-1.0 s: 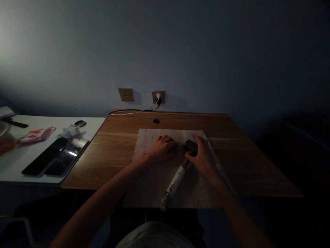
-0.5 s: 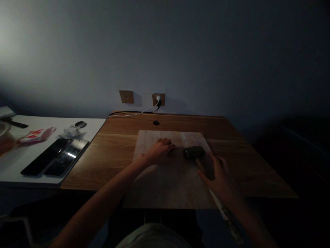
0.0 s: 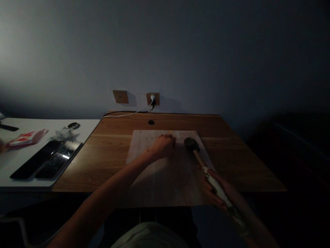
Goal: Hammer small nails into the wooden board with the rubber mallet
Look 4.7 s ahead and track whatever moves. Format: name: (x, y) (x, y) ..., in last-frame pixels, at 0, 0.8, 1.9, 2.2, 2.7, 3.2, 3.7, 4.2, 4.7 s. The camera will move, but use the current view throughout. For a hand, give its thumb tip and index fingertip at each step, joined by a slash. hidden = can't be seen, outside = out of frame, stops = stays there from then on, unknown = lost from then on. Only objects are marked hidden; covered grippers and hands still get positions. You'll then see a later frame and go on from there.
rubber mallet with black head and white grip: (205, 170) (211, 151) (205, 152) (205, 152) (203, 152) (205, 153) stops
small metal nail: hidden (179, 136) (185, 137) stops
left hand: (173, 148)/(173, 147) (178, 138)/(181, 137) (184, 139)/(186, 136) (183, 139)/(186, 136) (183, 139)/(186, 135) (185, 137)/(186, 135) (185, 139)/(187, 137) (185, 139)/(186, 131) (185, 140)/(187, 132)
right hand: (203, 168)/(203, 179) (209, 152)/(207, 148) (201, 155)/(202, 157) (202, 154)/(203, 150) (201, 155)/(202, 147) stops

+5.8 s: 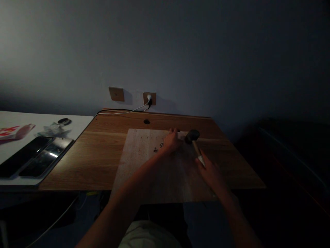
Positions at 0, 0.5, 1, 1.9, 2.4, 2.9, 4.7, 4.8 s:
rubber mallet with black head and white grip: (199, 156) (199, 156) (199, 156) (199, 156) (202, 156) (193, 150) (190, 150) (187, 149)
left hand: (180, 141)/(179, 132) (165, 151)/(166, 148) (163, 147)/(168, 147) (171, 138)/(175, 137) (172, 139)/(176, 137) (172, 139)/(176, 133) (166, 139)/(170, 138) (166, 139)/(170, 136)
right hand: (197, 158)/(198, 150) (197, 159)/(198, 150) (197, 158)/(199, 151) (197, 159)/(198, 150) (199, 158)/(201, 150) (191, 153)/(191, 142) (187, 154)/(187, 142) (185, 152)/(185, 142)

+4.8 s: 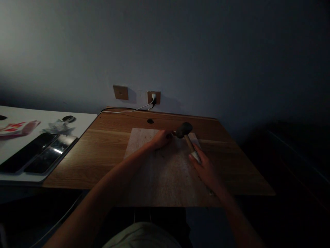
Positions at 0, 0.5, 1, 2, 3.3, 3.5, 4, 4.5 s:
rubber mallet with black head and white grip: (193, 150) (192, 155) (190, 164) (187, 153) (187, 164) (187, 165) (187, 164) (179, 149)
small metal nail: hidden hidden (165, 141) (167, 134) (167, 138) (167, 138) hidden hidden
left hand: (170, 139)/(175, 136) (162, 144)/(165, 142) (159, 148)/(162, 147) (163, 139)/(168, 131) (151, 151)/(156, 150) (152, 152)/(155, 152) (158, 138)/(161, 137) (157, 139)/(162, 131)
right hand: (190, 154)/(190, 143) (190, 158)/(190, 146) (188, 168)/(187, 156) (185, 157)/(185, 143) (186, 168)/(184, 155) (185, 168)/(185, 155) (185, 168)/(185, 155) (176, 153)/(176, 140)

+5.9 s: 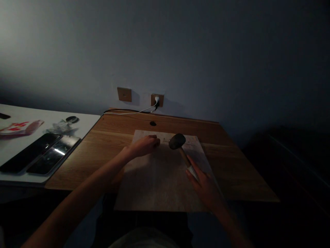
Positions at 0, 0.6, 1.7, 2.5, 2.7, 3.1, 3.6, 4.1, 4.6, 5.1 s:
rubber mallet with black head and white grip: (189, 165) (187, 166) (176, 151) (178, 156) (181, 160) (183, 160) (179, 162) (179, 157) (171, 151) (169, 153)
left hand: (154, 147)/(157, 148) (156, 140)/(163, 137) (155, 141)/(160, 135) (154, 145)/(157, 139) (150, 153)/(152, 152) (148, 142)/(152, 142) (151, 139)/(154, 142) (151, 140)/(156, 134) stops
right hand: (187, 169)/(186, 154) (186, 171)/(184, 157) (174, 155)/(175, 142) (176, 160)/(176, 148) (179, 165)/(179, 151) (180, 165)/(181, 151) (178, 167)/(177, 153) (177, 162)/(176, 148) (169, 154)/(169, 142) (167, 156)/(167, 144)

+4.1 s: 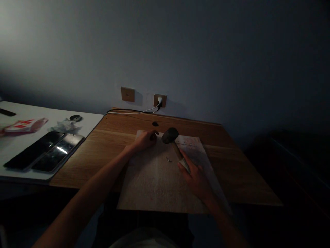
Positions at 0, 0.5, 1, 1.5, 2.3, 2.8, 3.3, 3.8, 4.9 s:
rubber mallet with black head and white grip: (181, 158) (175, 152) (172, 153) (178, 154) (188, 157) (175, 153) (172, 152) (169, 151) (201, 187)
small metal nail: (157, 135) (155, 136) (153, 137) (147, 139) stops
left hand: (153, 141)/(158, 135) (154, 141)/(158, 136) (153, 141)/(157, 134) (156, 141)/(159, 134) (154, 140)/(158, 141) (149, 139)/(151, 138) (149, 139)/(151, 139) (149, 140)/(153, 135) (150, 141)/(152, 134)
right hand: (180, 163)/(179, 149) (172, 155)/(172, 143) (170, 157)/(169, 145) (175, 158)/(175, 146) (184, 161)/(185, 149) (170, 157)/(171, 144) (168, 157)/(169, 144) (166, 156)/(166, 144) (196, 182)/(193, 177)

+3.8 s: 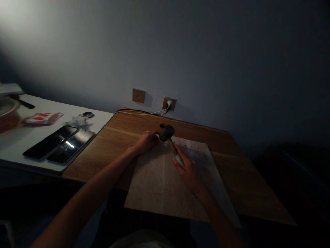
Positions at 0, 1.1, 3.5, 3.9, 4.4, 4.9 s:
rubber mallet with black head and white grip: (177, 154) (209, 194) (180, 179) stops
pale square wooden board: (176, 171) (176, 171) (207, 170) (168, 169) stops
small metal nail: (158, 138) hidden (151, 140) (151, 140) (151, 140) hidden
left hand: (157, 141)/(161, 137) (157, 142)/(160, 135) (180, 180)/(185, 174) (136, 169)/(141, 163) (148, 140)/(150, 137) (148, 140)/(150, 139)
right hand: (174, 158)/(175, 146) (205, 188)/(201, 182) unknown

